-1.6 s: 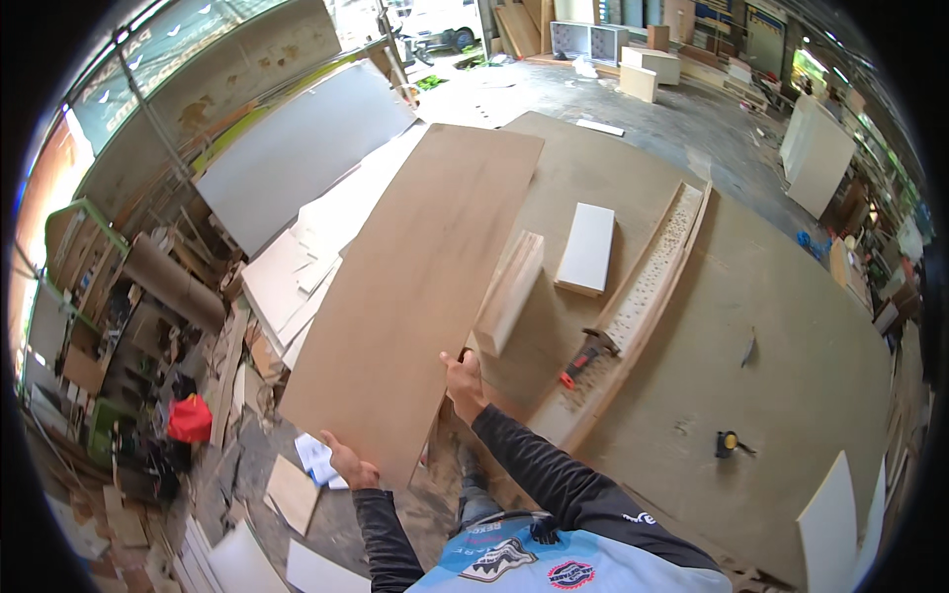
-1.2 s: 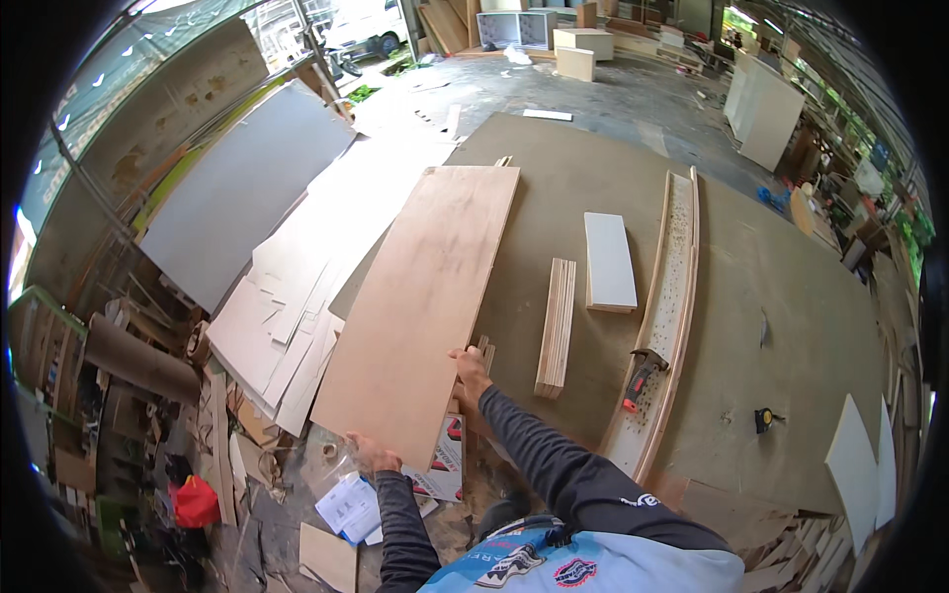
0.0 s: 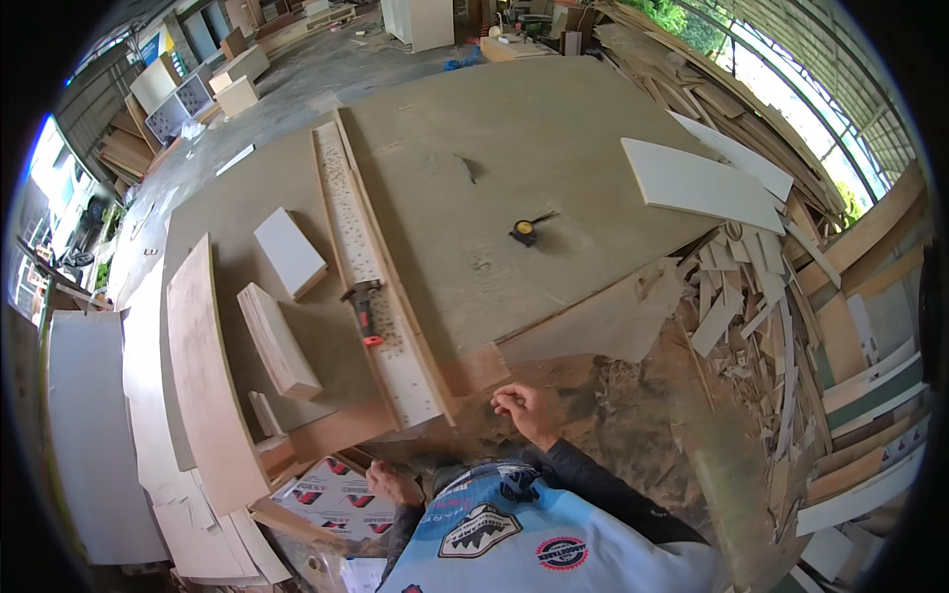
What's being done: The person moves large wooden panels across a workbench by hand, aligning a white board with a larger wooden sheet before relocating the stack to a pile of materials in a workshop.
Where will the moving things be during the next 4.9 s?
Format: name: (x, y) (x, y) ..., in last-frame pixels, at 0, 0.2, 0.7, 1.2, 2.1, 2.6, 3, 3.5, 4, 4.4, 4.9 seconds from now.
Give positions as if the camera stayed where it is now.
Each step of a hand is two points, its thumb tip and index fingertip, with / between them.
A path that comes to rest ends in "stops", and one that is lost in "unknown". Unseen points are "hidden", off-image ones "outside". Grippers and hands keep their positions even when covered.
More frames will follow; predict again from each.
black and yellow tape measure: (523, 231) (523, 231) (533, 237) (466, 244) (353, 361) (365, 359) stops
white laminated board: (704, 184) (704, 184) (704, 184) (704, 184) (704, 184) (716, 185) (713, 184) (719, 176) (716, 183) (701, 192) (642, 199)
left hand: (376, 467)/(387, 467) (480, 381)/(482, 387) (543, 257)/(518, 235) (448, 257)/(440, 247) (342, 353)/(322, 370) (618, 253)/(610, 247) (667, 247)/(662, 237) (685, 244)/(676, 222) (685, 240)/(672, 212) (663, 268)/(637, 233) (616, 275)/(589, 237)
right hand: (503, 401)/(498, 400) (598, 396)/(592, 397) (641, 453)/(634, 456) (628, 425)/(626, 430) (662, 341)/(655, 347) (718, 248)/(715, 251) (716, 239)/(711, 242) (738, 243)/(729, 244) (768, 258)/(765, 262) (755, 291)/(752, 294) (722, 316)/(717, 318)

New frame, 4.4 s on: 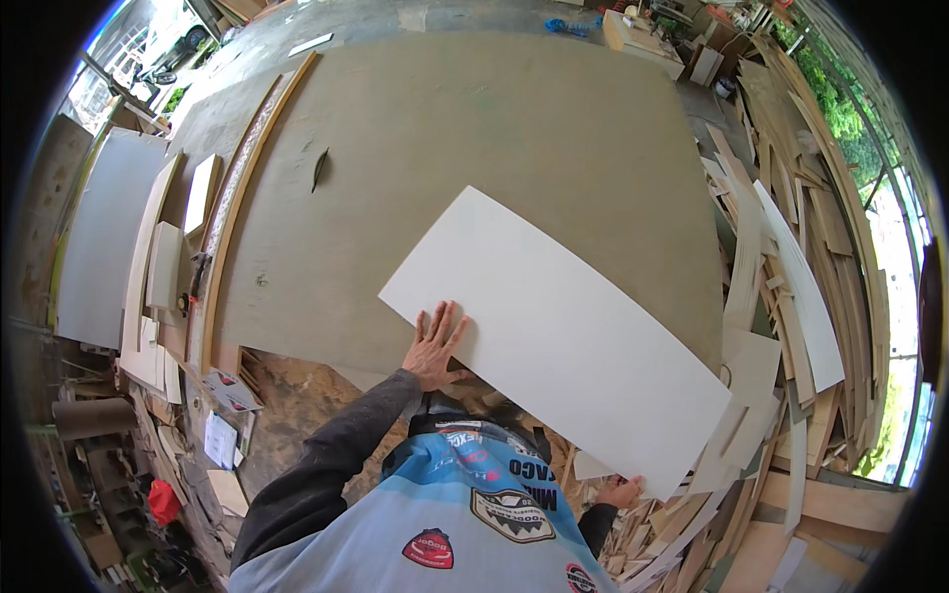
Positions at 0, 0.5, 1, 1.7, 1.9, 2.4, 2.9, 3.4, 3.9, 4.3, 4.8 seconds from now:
white laminated board: (560, 335) (411, 292) (376, 262) (393, 239) (388, 231) (384, 219) (377, 215) (450, 232) stops
left hand: (471, 378)/(463, 316) (391, 349)/(384, 290) (385, 313)/(380, 256) (395, 296)/(387, 236) (394, 294)/(385, 234) (395, 285)/(386, 224) (393, 282)/(384, 223) unknown
right hand: (639, 477)/(636, 475) (558, 471)/(554, 466) (550, 447)/(549, 440) (600, 438)/(606, 453) (600, 421)/(608, 446) (601, 412)/(614, 444) (597, 409)/(612, 442) (600, 407)/(614, 439) (602, 404)/(616, 437) stops

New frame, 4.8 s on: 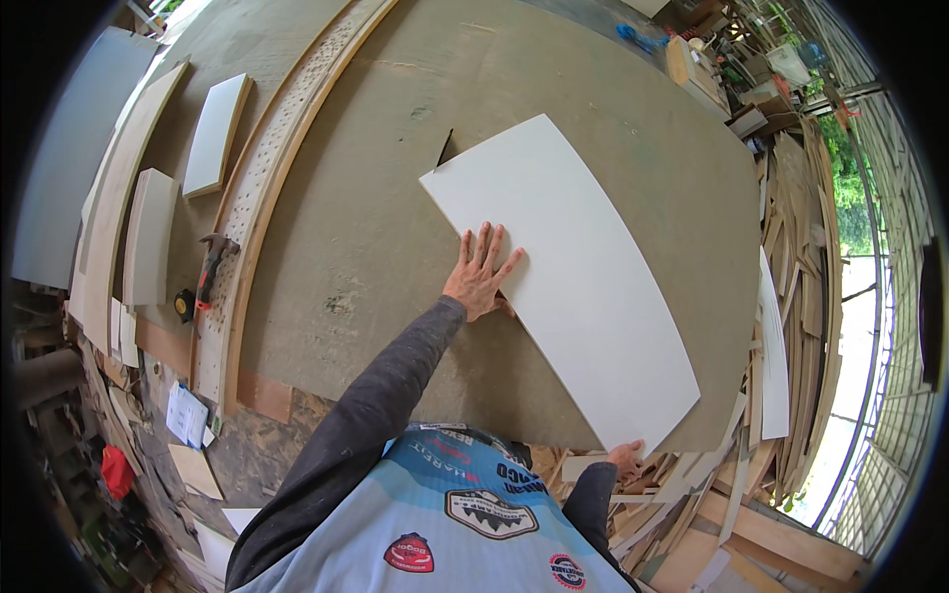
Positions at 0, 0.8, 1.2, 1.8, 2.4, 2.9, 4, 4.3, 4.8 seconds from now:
white laminated board: (569, 273) (570, 269) (573, 265) (562, 280) (567, 283) (560, 284) (557, 297) stops
right hand: (642, 441)/(642, 466) (641, 438)/(640, 464) (640, 435)/(640, 460) (634, 449)/(633, 473) (632, 454)/(630, 476) (623, 460)/(621, 483) (603, 474)/(601, 497) (600, 476)/(599, 501) (594, 477)/(589, 504)

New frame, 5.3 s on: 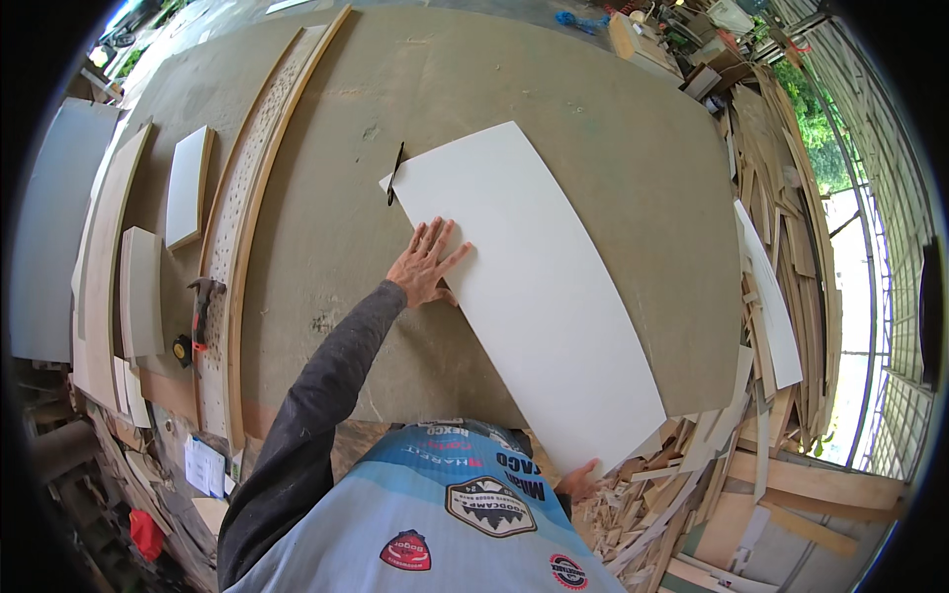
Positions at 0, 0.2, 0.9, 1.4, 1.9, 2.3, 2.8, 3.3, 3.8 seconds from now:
white laminated board: (528, 285) (531, 286) (530, 299) (525, 303) (525, 309) (518, 310) stops
right hand: (598, 459)/(599, 486) (594, 461)/(595, 485) (590, 475)/(591, 493) (581, 479)/(586, 497) (564, 491)/(574, 505) (560, 492)/(558, 510) (557, 493)/(554, 512) (552, 493)/(548, 510) (552, 497)/(547, 503)

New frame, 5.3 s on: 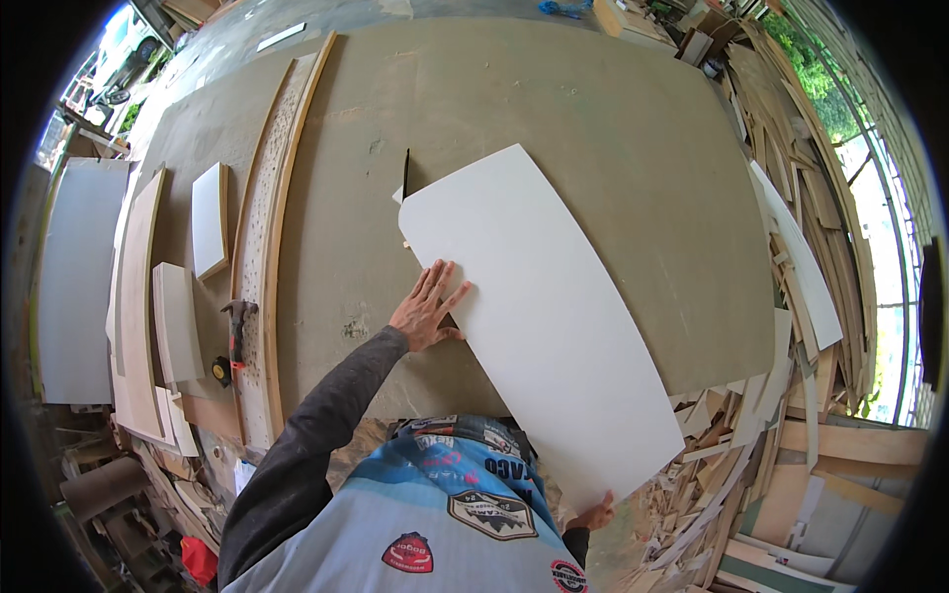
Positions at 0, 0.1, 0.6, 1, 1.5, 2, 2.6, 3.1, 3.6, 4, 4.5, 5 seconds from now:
white laminated board: (541, 314) (542, 318) (543, 324) (560, 289) (569, 269) (575, 244) (570, 204) (541, 177) (559, 186) (550, 187) stops
left hand: (463, 338)/(470, 282) (462, 341)/(468, 286) (465, 352)/(464, 302) (499, 334)/(490, 285) (517, 320)/(501, 265) (533, 305)/(511, 248) (551, 271)/(518, 220) (551, 250)/(513, 203) unknown
right hand: (612, 491)/(605, 499) (613, 491)/(607, 498) (627, 485)/(623, 490) (668, 439)/(673, 453) (689, 401)/(699, 419) (707, 357)/(724, 373) (711, 284)/(735, 289) unknown

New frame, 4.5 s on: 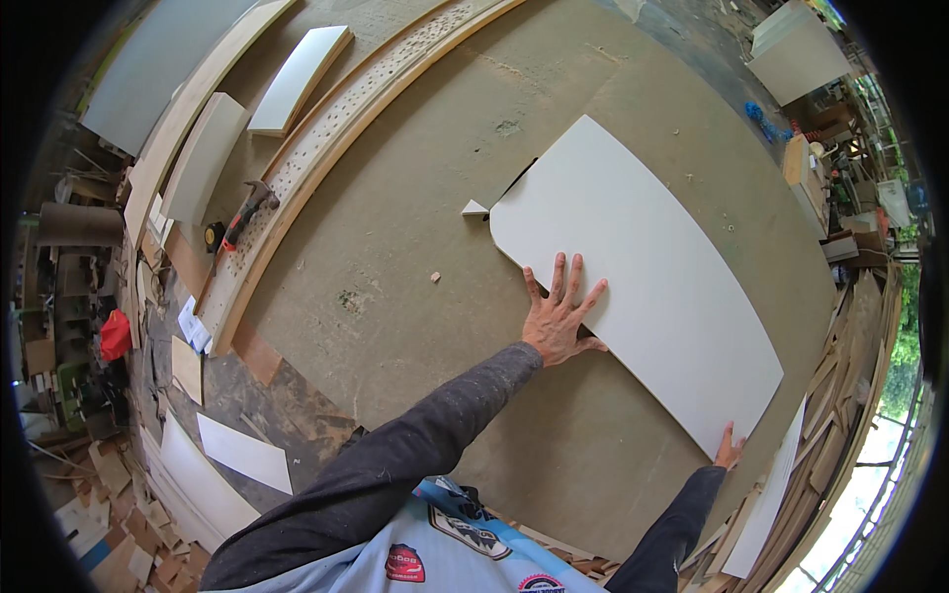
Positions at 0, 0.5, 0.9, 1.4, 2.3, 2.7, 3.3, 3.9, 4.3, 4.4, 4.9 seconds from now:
white laminated board: (642, 273) (645, 277) (643, 284) (644, 294) (632, 307) (635, 308) (626, 316) (624, 298) stops
right hand: (729, 425)/(745, 442) (724, 434)/(742, 450) (718, 444)/(733, 460) (700, 460)/(714, 479) (677, 478)/(691, 497) (671, 480)/(684, 499) (668, 482)/(683, 498) (682, 464)/(698, 479) (687, 458)/(703, 473) (686, 459)/(703, 473) (684, 462)/(699, 479)

